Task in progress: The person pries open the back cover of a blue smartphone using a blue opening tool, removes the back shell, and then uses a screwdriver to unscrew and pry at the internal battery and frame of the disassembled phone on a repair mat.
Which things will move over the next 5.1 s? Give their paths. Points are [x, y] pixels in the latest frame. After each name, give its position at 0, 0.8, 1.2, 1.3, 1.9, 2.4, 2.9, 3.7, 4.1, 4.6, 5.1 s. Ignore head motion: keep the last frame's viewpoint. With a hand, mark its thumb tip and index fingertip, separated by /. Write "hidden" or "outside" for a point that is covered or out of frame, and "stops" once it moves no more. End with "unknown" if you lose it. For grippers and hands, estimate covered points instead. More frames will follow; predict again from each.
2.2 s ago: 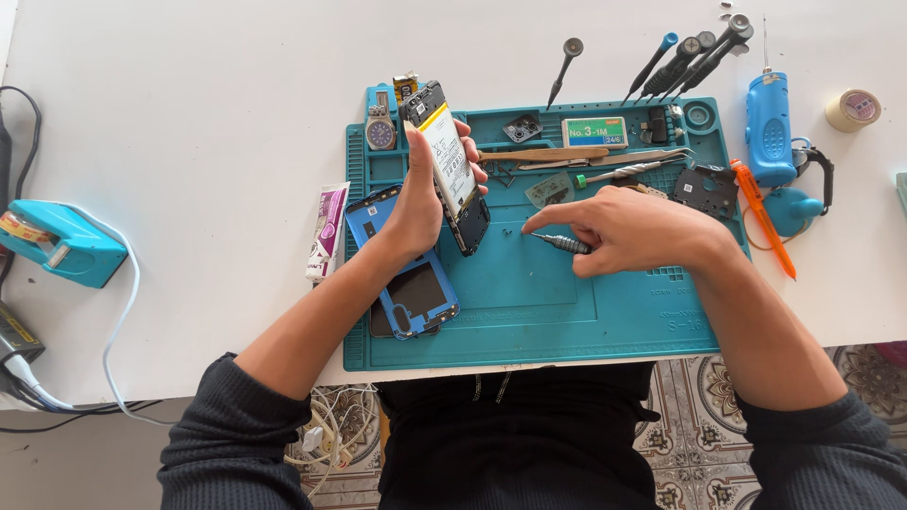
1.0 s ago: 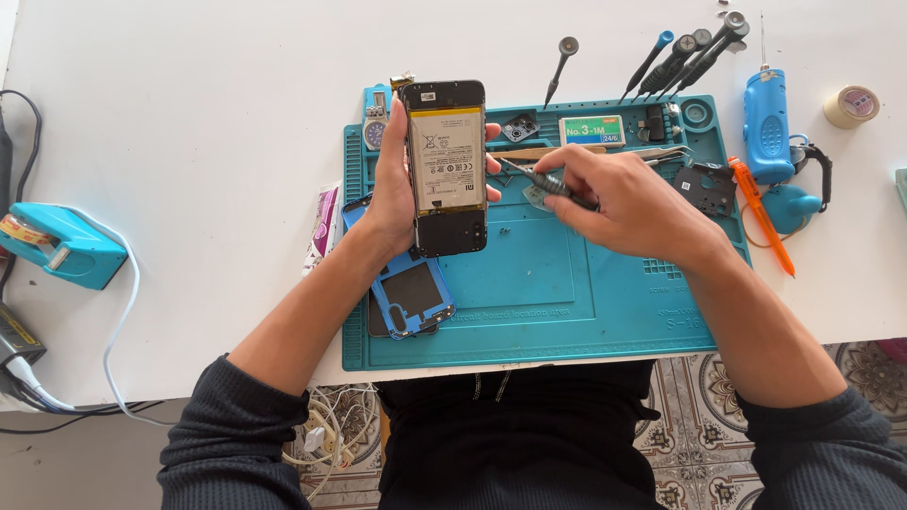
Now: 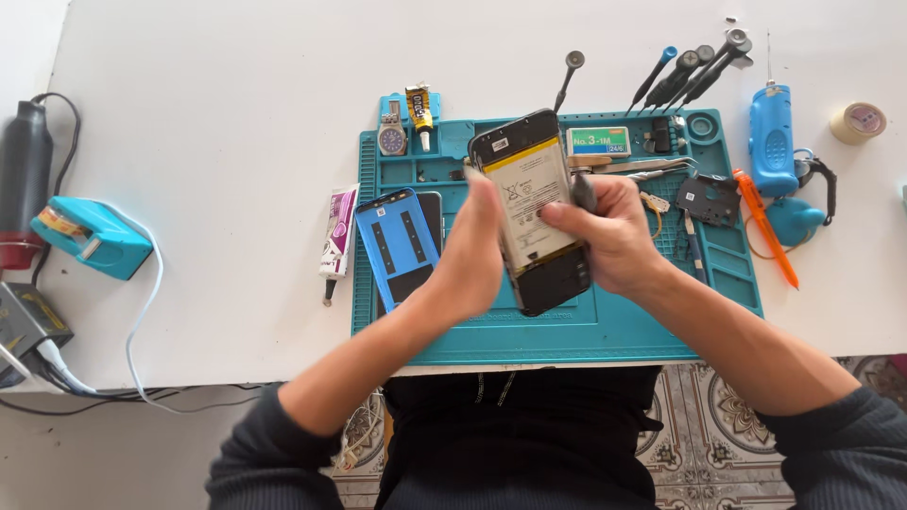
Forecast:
opened smartphone with exposed battery: [530, 213] [575, 183] [571, 183] [569, 182] [560, 175] [554, 178] [552, 180] [475, 242] [455, 234] [371, 270] [388, 277]
dark precision screwdriver: [581, 187] [632, 159] [629, 160] [626, 159] [614, 154] [605, 158] [601, 160] [509, 221] [533, 168] [500, 261] [505, 180]
blue back cover stacked on a dark panel: [401, 255] [424, 257] [383, 257] [388, 272] [346, 278] [338, 276] [329, 280] [312, 290] stops
left hand: [498, 191]/[533, 180] [451, 282]/[404, 224] [414, 283]/[367, 229] [416, 302]/[372, 245] [377, 299]/[326, 253] [368, 294]/[303, 249] [366, 294]/[287, 260] [480, 272]/[448, 212] [416, 293]/[416, 225] [400, 266]/[353, 225] [436, 258]/[383, 227]
right hand: [553, 210]/[541, 201] [593, 182]/[582, 171] [592, 181]/[583, 173] [589, 179]/[581, 171] [577, 174]/[571, 165] [570, 177]/[563, 169] [566, 179]/[560, 169] [498, 231]/[490, 230] [512, 188]/[517, 203] [489, 274]/[498, 276] [513, 193]/[498, 170]

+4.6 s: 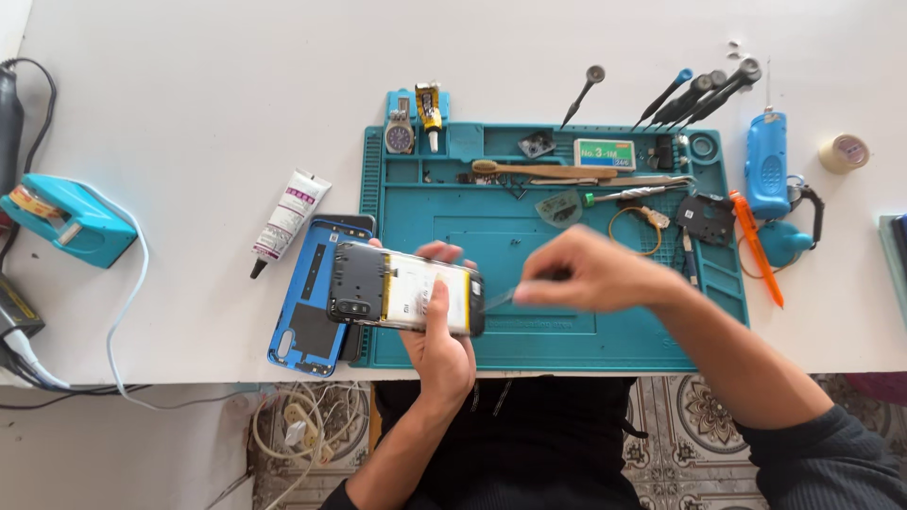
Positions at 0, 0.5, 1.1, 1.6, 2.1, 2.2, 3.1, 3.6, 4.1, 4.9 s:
opened smartphone with exposed battery: [407, 289] [427, 298] [415, 281] [415, 279] [428, 294] [435, 293] [463, 293] [481, 304] [467, 305] [439, 314]
dark precision screwdriver: [536, 285] [548, 205] [383, 180] [404, 172] [508, 203] [524, 206] [527, 227] [556, 241] [558, 230] [521, 234]
left hand: [440, 288]/[388, 240] [476, 280]/[425, 247] [445, 266]/[413, 230] [438, 263]/[411, 229] [447, 289]/[427, 233] [454, 294]/[440, 236] [486, 301]/[479, 244] [503, 312]/[501, 260] [485, 311]/[477, 261] [443, 319]/[440, 267]
right hand: [525, 298]/[531, 299] [555, 219]/[541, 194] [395, 186]/[381, 170] [418, 182]/[404, 166] [518, 190]/[527, 212] [525, 179]/[544, 213] [523, 207]/[544, 238] [557, 223]/[576, 251] [554, 222]/[554, 225] [520, 237]/[519, 227]

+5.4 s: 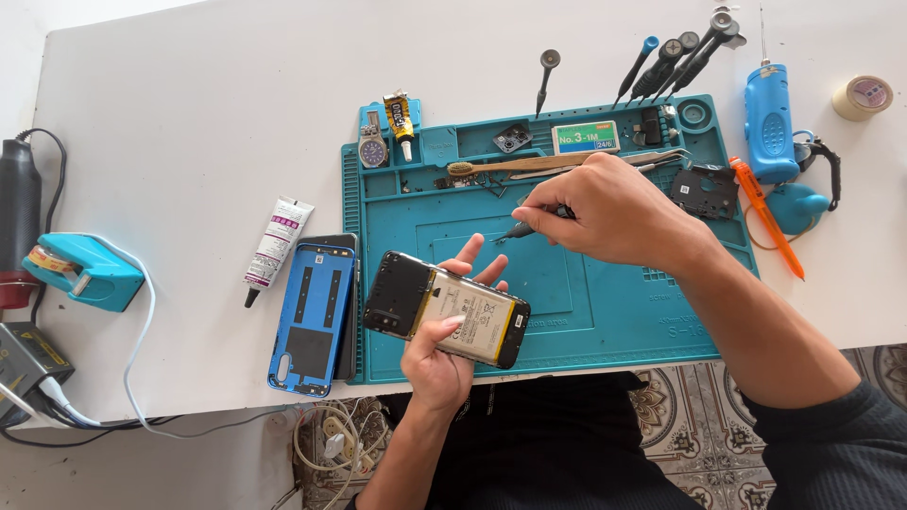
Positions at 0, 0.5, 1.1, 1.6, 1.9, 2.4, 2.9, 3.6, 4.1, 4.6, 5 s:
opened smartphone with exposed battery: [446, 310] [473, 285] [453, 297] [415, 304] [409, 302] [400, 302] [402, 300] [412, 293] [415, 298] stops
dark precision screwdriver: [527, 227] [539, 222] [546, 206] [514, 218] [504, 221] [504, 233] [505, 242] [510, 234] [516, 237] stops
left hand: [455, 324]/[468, 264] [488, 301]/[498, 245] [464, 304]/[469, 248] [406, 292]/[421, 252] [408, 290]/[403, 252] [414, 285]/[381, 249] [419, 287]/[385, 242] [452, 287]/[393, 236] [452, 289]/[397, 237] [452, 289]/[401, 239] [431, 294]/[399, 246]
right hand: [523, 217]/[527, 219] [534, 210]/[539, 211] [542, 194]/[549, 191] [506, 235]/[513, 214] [507, 241]/[507, 218] [505, 251]/[502, 233] [504, 256]/[506, 236] [507, 252]/[506, 236] [507, 257]/[505, 241] [518, 256]/[520, 210] [512, 259]/[518, 223]

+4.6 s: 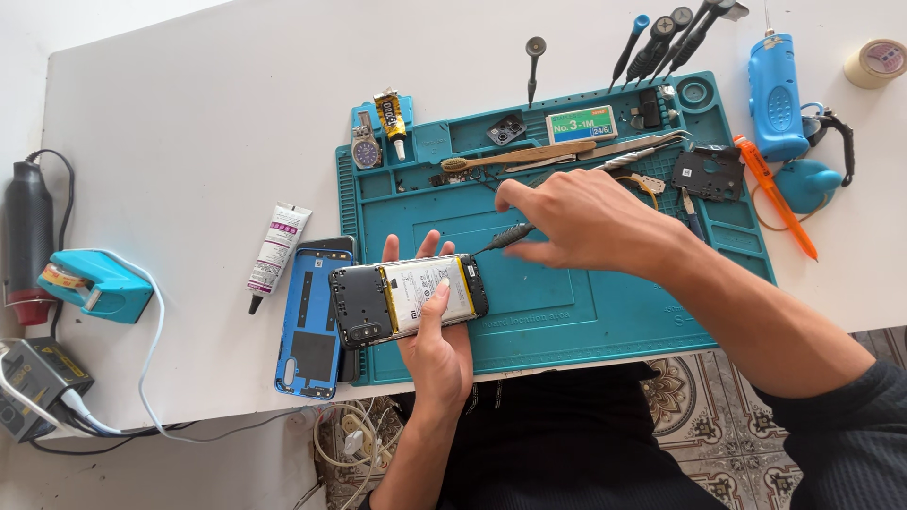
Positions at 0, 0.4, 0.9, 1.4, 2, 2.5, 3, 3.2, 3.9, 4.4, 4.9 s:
opened smartphone with exposed battery: [408, 299] [406, 306] [411, 337] [402, 315] [412, 327] stops
dark precision screwdriver: [512, 235] [509, 238] [510, 249] [512, 241] [518, 263] [527, 262] [518, 255] [520, 253] [534, 232] [536, 235] [539, 241]
left hand: [444, 289]/[391, 240] [423, 295]/[390, 247] [422, 321]/[395, 280] [404, 301]/[386, 263] [425, 309]/[406, 273] [433, 312]/[407, 275] [445, 309]/[405, 273] stops
right hand: [510, 252]/[512, 204] [504, 255]/[511, 218] [497, 274]/[507, 234] [499, 266]/[514, 237] [513, 285]/[508, 249] [523, 283]/[521, 233] [519, 277]/[516, 239] [517, 271]/[514, 243] [539, 244]/[510, 225] [547, 246]/[509, 235] [552, 252]/[505, 228]

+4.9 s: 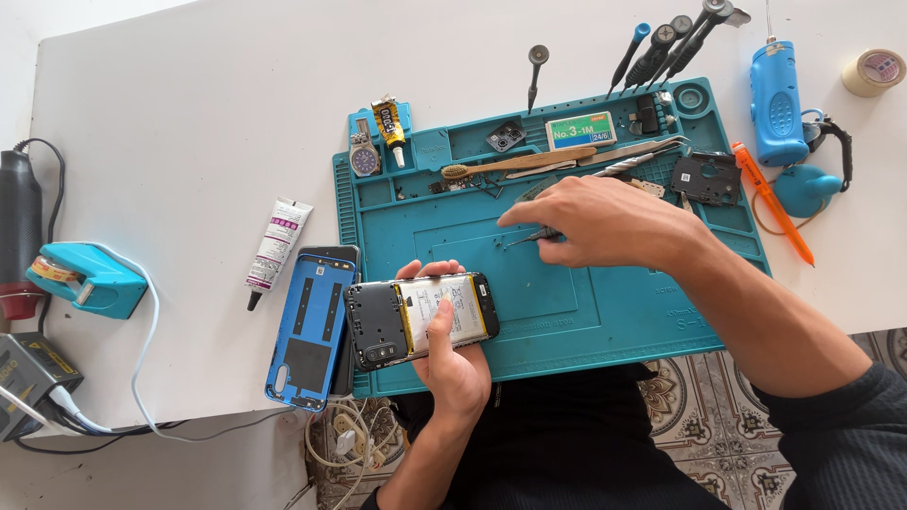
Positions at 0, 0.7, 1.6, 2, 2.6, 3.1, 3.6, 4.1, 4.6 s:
dark precision screwdriver: [544, 234] [518, 244] [524, 260] [525, 268] [530, 269] [530, 265] [532, 269] [537, 266] [554, 258]
left hand: [447, 304]/[416, 264] [408, 310]/[394, 267] [443, 309]/[411, 264] [454, 309]/[421, 267] [460, 312]/[426, 269] [459, 311]/[426, 268] [459, 316]/[425, 273] [452, 313]/[424, 269] [451, 312]/[423, 268]
right hand: [557, 244]/[510, 221] [513, 269]/[493, 249] [501, 274]/[541, 272] [519, 289]/[516, 268] [530, 294]/[520, 243] [541, 286]/[515, 218] [535, 284]/[515, 203] [529, 294]/[522, 205] [559, 275]/[556, 256]

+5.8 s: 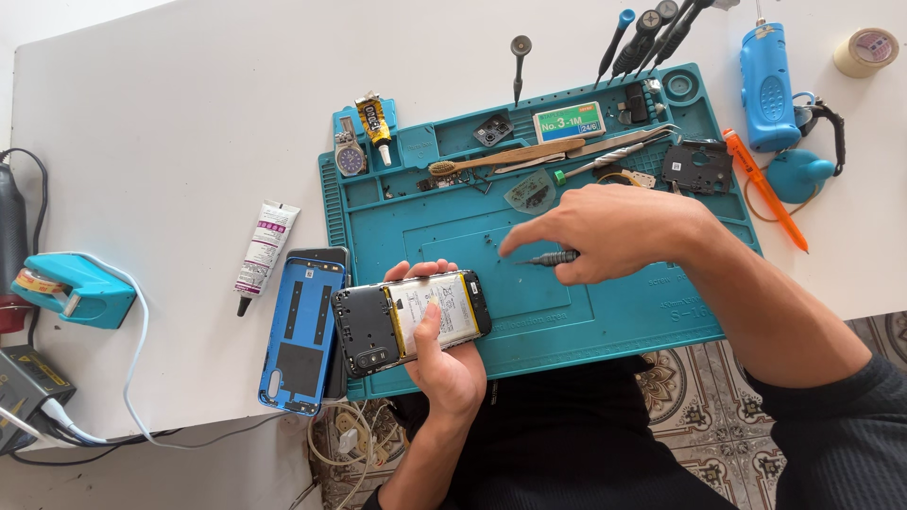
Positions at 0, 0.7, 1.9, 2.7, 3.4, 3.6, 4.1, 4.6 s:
opened smartphone with exposed battery: [411, 322] [412, 318] [390, 319] [394, 325] [406, 331] stops
dark precision screwdriver: [554, 258] [535, 260] [506, 276] [501, 283] [514, 280] [509, 282] [513, 279] [511, 269]
left hand: [434, 309]/[405, 265] [423, 308]/[401, 267] [374, 315]/[368, 271] [417, 309]/[379, 267] [435, 315]/[389, 272] stops
right hand: [574, 272]/[502, 249] [546, 276]/[511, 253] [506, 296]/[492, 283] [486, 308]/[505, 284] [514, 300]/[500, 249] [507, 317]/[492, 244] [506, 309]/[492, 241] [519, 291]/[506, 267]

